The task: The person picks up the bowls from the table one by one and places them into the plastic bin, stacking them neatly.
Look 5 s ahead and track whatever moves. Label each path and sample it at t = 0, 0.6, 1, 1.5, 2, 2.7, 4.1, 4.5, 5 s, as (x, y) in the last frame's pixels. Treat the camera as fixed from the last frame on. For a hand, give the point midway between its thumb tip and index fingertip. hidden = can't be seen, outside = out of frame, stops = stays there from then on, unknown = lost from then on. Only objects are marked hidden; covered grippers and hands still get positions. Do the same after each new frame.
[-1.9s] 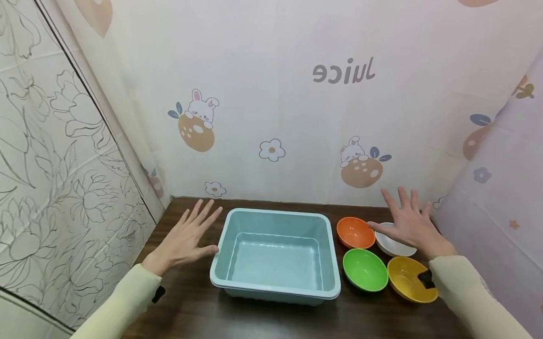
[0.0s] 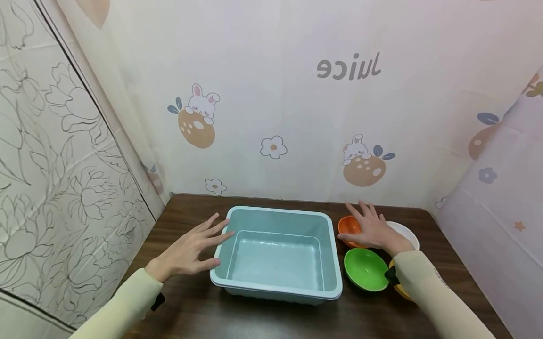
orange bowl: (356, 232) (356, 232) (356, 232) (356, 232) (356, 232) (355, 231) (355, 222) (354, 214) (353, 206)
right hand: (352, 221) (348, 227) (347, 231) (346, 232) (347, 233) (350, 235) (349, 228) (349, 220) (348, 211)

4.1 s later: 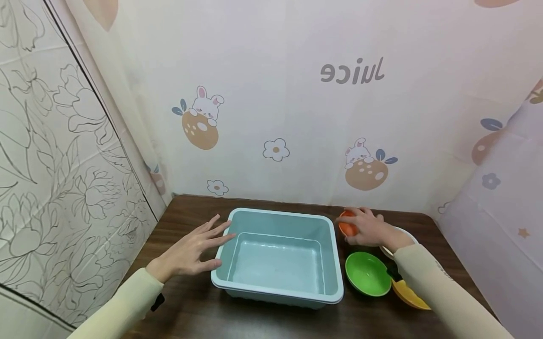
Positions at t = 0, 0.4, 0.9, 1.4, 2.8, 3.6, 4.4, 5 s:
orange bowl: (356, 225) (356, 218) (355, 209) (347, 205) (324, 206) (295, 213) (276, 228) (269, 237)
right hand: (351, 232) (351, 224) (350, 215) (342, 212) (318, 216) (290, 226) (272, 241) (264, 253)

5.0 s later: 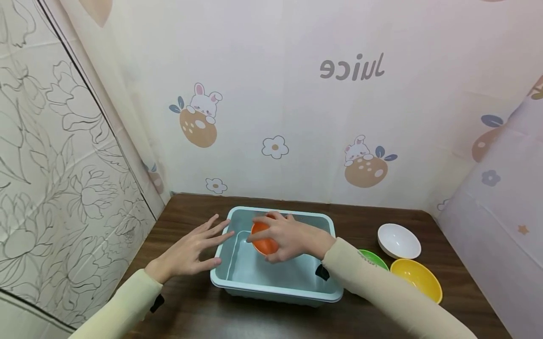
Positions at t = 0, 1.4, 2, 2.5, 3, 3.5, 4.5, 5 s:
orange bowl: (269, 236) (260, 253) stops
right hand: (263, 252) (255, 269) (256, 267) (256, 267) (257, 266) (257, 264) (270, 253) (281, 243)

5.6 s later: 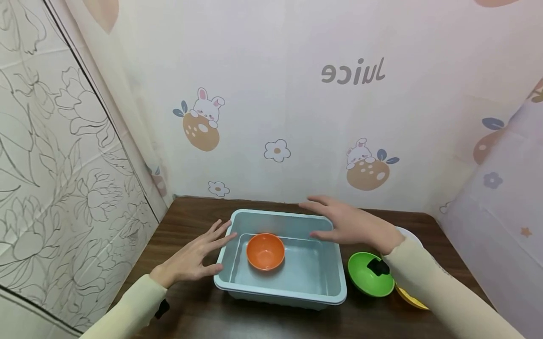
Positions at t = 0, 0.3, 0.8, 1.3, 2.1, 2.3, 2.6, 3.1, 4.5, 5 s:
right hand: (314, 222) (333, 213) (358, 205) (373, 205) (382, 220) (384, 224) (384, 228) (388, 239) (390, 246) (390, 240)

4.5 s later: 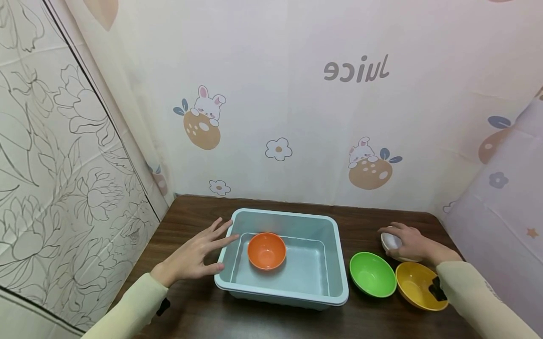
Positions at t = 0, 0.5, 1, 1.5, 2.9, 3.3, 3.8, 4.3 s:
white bowl: (402, 244) (400, 240) (400, 235) (395, 229) (376, 210) (368, 207) (362, 203) (354, 203)
right hand: (393, 246) (393, 240) (392, 235) (387, 230) (368, 214) (362, 211) (357, 206) (348, 210)

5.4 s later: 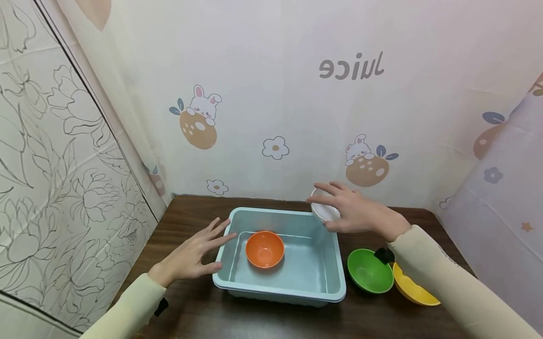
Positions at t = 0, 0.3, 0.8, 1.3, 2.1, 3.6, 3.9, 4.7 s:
white bowl: (329, 205) (322, 207) (313, 212) (304, 216) (286, 224) (267, 243) (266, 244) (258, 249)
right hand: (324, 214) (318, 217) (308, 222) (299, 226) (282, 237) (262, 256) (260, 257) (253, 261)

